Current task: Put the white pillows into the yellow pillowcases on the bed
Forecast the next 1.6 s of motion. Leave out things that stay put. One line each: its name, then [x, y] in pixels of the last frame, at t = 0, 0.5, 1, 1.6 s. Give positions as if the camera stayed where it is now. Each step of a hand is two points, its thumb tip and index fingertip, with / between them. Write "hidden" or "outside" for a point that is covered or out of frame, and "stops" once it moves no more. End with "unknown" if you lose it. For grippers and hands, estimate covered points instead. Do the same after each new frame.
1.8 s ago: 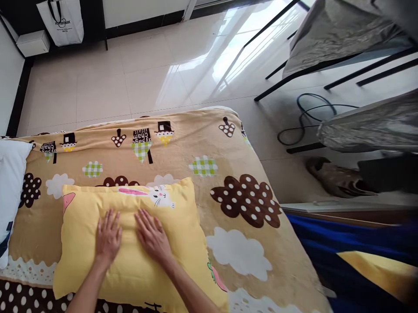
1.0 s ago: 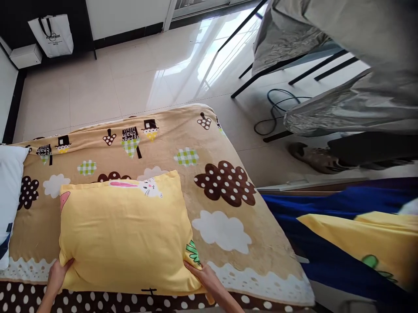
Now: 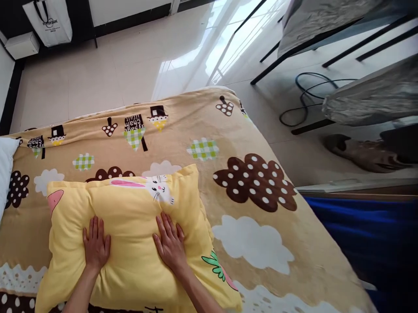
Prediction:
left hand: [105, 236]/[100, 221] [110, 207]/[108, 194] [96, 241]/[92, 224] [64, 252]/[66, 255]
right hand: [158, 234]/[159, 217] [147, 203]/[145, 191] [161, 247]/[162, 228] [197, 260]/[191, 256]

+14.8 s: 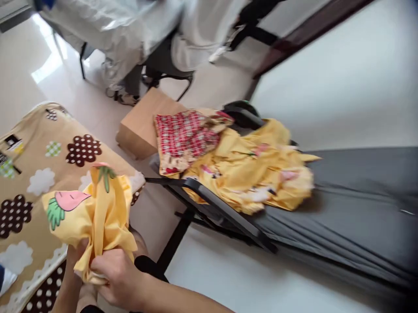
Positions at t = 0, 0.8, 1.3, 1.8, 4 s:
empty yellow carrot-print pillowcase: [97, 217] [3, 268] [47, 253] [30, 274] [60, 223]
left hand: [74, 237]/[72, 224] outside [5, 289]/[10, 294] outside outside
right hand: [93, 279]/[90, 276] outside [55, 214]/[61, 213] [63, 222]/[60, 213] [66, 224]/[69, 221]

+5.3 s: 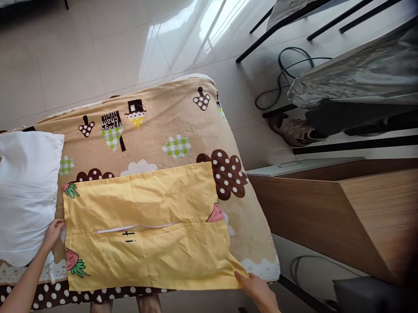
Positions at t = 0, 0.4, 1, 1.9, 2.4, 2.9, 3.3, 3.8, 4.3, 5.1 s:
empty yellow carrot-print pillowcase: [147, 229] [148, 227] [141, 216] [143, 212] [142, 212] [145, 211] [147, 210] [144, 211] [140, 213] [143, 215]
left hand: [62, 222]/[62, 222] [69, 186]/[68, 186] [70, 174]/[62, 168] [89, 176]/[87, 170] [109, 180]/[108, 170] [109, 181]/[107, 170] [109, 201]/[108, 189] [93, 261]/[86, 248] [112, 244]/[118, 229] [145, 255]/[146, 244]

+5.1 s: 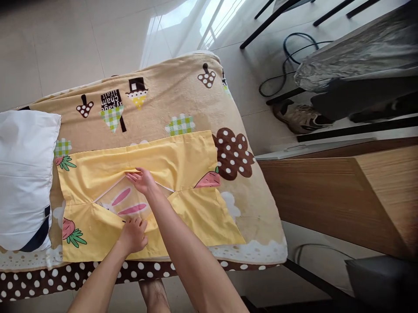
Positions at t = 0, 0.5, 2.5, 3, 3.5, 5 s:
empty yellow carrot-print pillowcase: [144, 197] [140, 196] [159, 219] stops
white pillow with navy corner stripe: [25, 178] [25, 178] hidden [75, 251] outside outside
left hand: [146, 236]/[146, 226] [106, 188]/[105, 183] unknown
right hand: [133, 167]/[133, 169] [170, 189]/[168, 183] [166, 259]/[147, 226] [166, 312]/[146, 272] unknown

